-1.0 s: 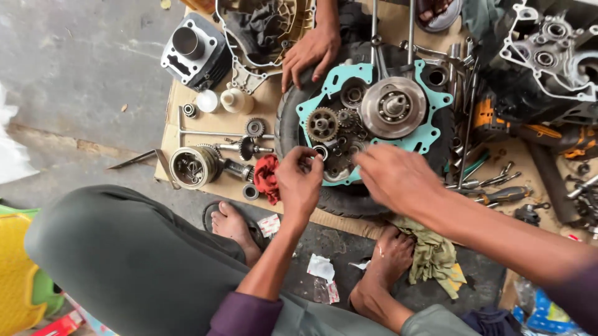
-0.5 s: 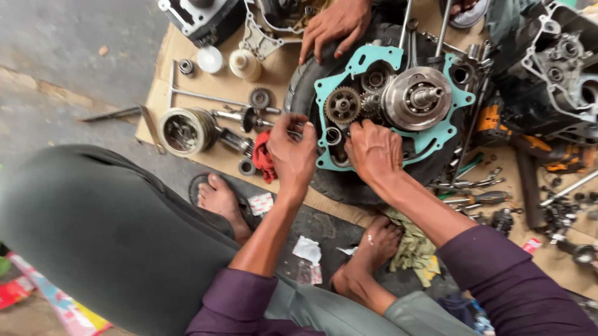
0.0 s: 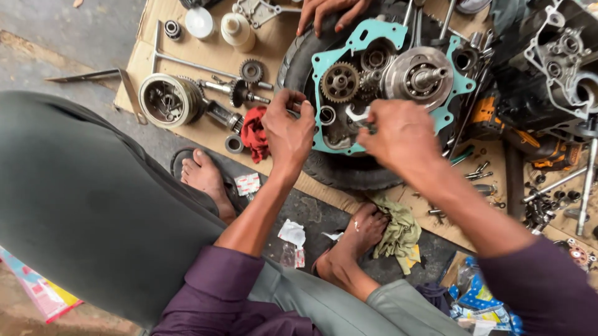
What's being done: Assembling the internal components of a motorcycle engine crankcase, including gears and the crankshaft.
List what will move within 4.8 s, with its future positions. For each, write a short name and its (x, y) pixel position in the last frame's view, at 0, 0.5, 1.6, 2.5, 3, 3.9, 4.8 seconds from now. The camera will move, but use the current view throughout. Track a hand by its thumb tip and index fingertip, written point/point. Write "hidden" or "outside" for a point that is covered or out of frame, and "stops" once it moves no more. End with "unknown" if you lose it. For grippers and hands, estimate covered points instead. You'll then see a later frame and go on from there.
red cloth rag: (253, 133) (253, 133) (253, 133) (253, 133) (253, 133) (253, 133) (235, 171)
metal gear shift fork: (359, 115) (432, 206) (436, 214) (512, 213) (477, 225) hidden hidden
metal gear shift fork: hidden hidden hidden (438, 221) (460, 237) hidden hidden
left hand: (305, 102)/(301, 100) (367, 136)/(356, 135) (371, 108)/(366, 118) (440, 231)/(425, 228) (463, 245)/(451, 242) (223, 102)/(191, 69) (227, 172)/(233, 183)
right hand: (361, 135)/(376, 124) (449, 217)/(446, 210) (448, 223)/(445, 220) (509, 231)/(514, 227) (476, 229)/(483, 230) (468, 264)/(454, 223) (231, 191)/(235, 160)

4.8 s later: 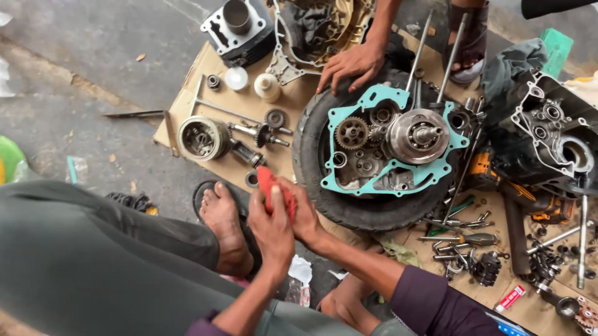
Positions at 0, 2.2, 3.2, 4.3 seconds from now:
red cloth rag: (274, 191) (255, 225) (285, 184) (309, 202)
left hand: (276, 187)/(276, 199) (271, 206)/(272, 190) (284, 158)/(287, 154) (347, 115)/(338, 111)
right hand: (271, 207)/(279, 180) (259, 249)/(249, 240) (293, 197)/(288, 182) (475, 115)/(477, 98)

